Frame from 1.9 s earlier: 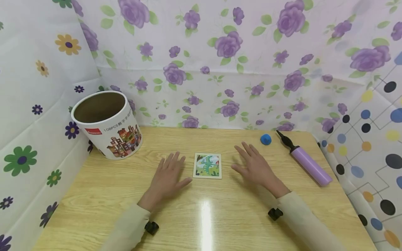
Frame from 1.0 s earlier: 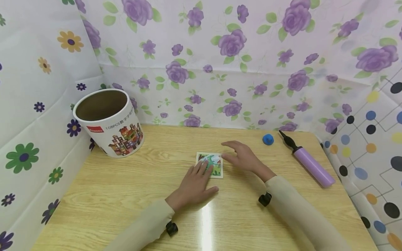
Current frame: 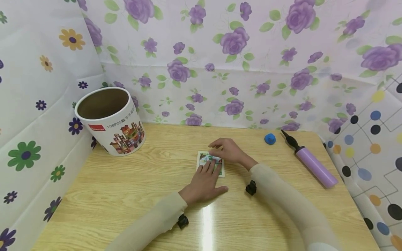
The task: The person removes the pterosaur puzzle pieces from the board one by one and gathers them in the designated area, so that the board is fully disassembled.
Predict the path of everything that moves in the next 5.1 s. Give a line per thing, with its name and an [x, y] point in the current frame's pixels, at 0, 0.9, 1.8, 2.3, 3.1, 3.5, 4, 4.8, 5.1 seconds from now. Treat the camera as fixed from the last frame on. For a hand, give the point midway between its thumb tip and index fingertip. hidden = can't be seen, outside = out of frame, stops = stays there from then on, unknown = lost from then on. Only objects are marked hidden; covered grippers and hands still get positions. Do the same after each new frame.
puzzle corner piece with dark foliage: [203, 156] [203, 156] [204, 155] [204, 155] [219, 153] [228, 156] [233, 160] stops
right hand: [207, 149] [200, 155] [200, 155] [200, 153] [217, 147] [225, 151] [228, 155] [229, 154] [225, 150]

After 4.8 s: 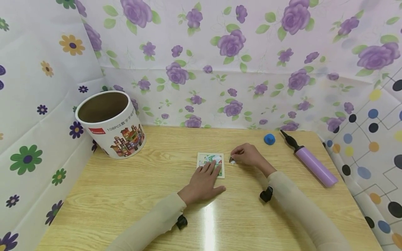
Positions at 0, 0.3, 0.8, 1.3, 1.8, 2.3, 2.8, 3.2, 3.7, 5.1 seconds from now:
puzzle edge piece with teal markings: [210, 158] [210, 158] [210, 158] [210, 158] [210, 158] [210, 159] [211, 158] [212, 158] [218, 155] [242, 160]
right hand: [228, 154] [225, 151] [213, 151] [205, 153] [203, 156] [203, 157] [206, 154] [206, 152] [216, 150] [239, 155]

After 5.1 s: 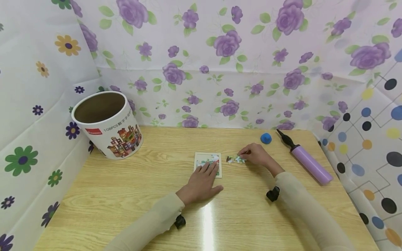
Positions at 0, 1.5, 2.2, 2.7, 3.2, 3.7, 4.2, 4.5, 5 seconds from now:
pale blue and white puzzle corner piece: [215, 158] [215, 158] [215, 158] [215, 158] [215, 157] [215, 156] [222, 155] [231, 154] [246, 157]
right hand: [236, 155] [216, 152] [213, 156] [213, 156] [213, 156] [214, 154] [220, 150] [228, 151] [243, 151]

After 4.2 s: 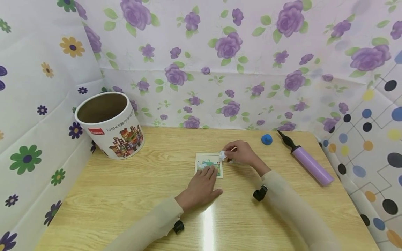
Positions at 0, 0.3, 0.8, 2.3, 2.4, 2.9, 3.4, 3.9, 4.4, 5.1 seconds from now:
pale blue and white puzzle corner piece: [223, 155] [232, 155] [246, 157] [252, 161] stops
right hand: [221, 151] [229, 151] [244, 152] [246, 152] [242, 151] [224, 152] [209, 155] [202, 158] [201, 162] [200, 162]

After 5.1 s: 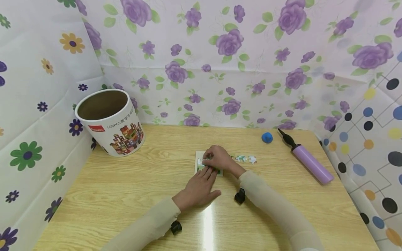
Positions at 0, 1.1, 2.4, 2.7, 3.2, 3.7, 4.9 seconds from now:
mostly white puzzle edge piece: [201, 162] [202, 162] [226, 161] [230, 165] [231, 168] stops
right hand: [200, 160] [200, 158] [224, 157] [229, 161] [229, 165] [230, 165] [211, 156]

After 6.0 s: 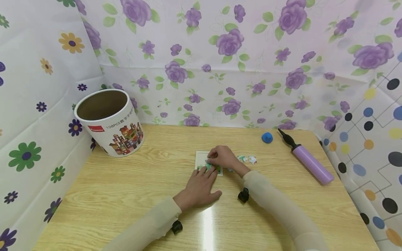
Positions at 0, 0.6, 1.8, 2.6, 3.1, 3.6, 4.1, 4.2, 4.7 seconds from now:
teal pterosaur body puzzle piece: [209, 165] [210, 164] [234, 161] [243, 168] stops
right hand: [205, 159] [205, 158] [231, 154] [239, 161] [239, 163] [239, 160] [226, 157] [224, 157] [216, 156]

